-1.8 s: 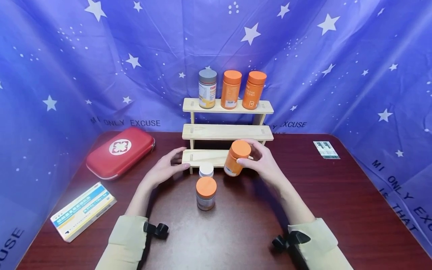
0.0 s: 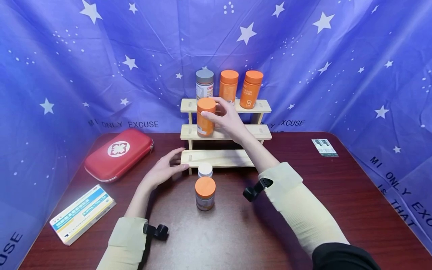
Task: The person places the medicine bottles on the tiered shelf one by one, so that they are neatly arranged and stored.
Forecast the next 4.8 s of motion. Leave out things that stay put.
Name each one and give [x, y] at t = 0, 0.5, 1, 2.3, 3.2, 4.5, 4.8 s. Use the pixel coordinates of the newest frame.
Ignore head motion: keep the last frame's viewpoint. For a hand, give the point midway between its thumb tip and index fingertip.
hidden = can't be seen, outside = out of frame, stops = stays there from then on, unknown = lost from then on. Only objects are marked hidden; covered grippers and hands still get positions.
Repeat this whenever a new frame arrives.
right hand: [206, 106] [203, 108] [204, 108] [219, 120] [232, 156] [209, 186] [207, 188]

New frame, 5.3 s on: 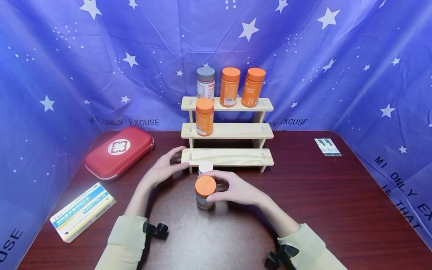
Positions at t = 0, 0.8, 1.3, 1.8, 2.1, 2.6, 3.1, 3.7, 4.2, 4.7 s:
gray labeled bottle with orange cap: [205, 193] [211, 190] [224, 178] [236, 163] [242, 152] [242, 127] [234, 115] [230, 116] stops
right hand: [205, 190] [211, 186] [226, 172] [242, 155] [248, 145] [249, 116] [238, 103] [232, 104] stops

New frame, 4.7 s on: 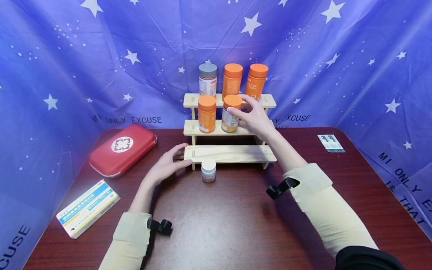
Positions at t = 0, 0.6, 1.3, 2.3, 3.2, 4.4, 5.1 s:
small white bottle: [209, 170] [209, 170] [209, 170] [209, 170] [208, 170] [211, 165] [223, 154]
right hand: [233, 103] [237, 105] [253, 124] [219, 154] [210, 164] [213, 158] [227, 148]

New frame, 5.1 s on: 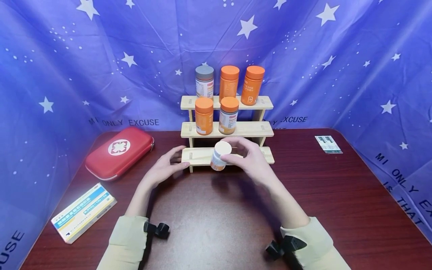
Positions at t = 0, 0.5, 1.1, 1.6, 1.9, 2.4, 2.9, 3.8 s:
small white bottle: [220, 156] [240, 143] [255, 136] [260, 116] [255, 119] [250, 120] stops
right hand: [224, 150] [245, 137] [260, 127] [265, 108] [260, 108] [253, 110] [254, 109] [258, 113]

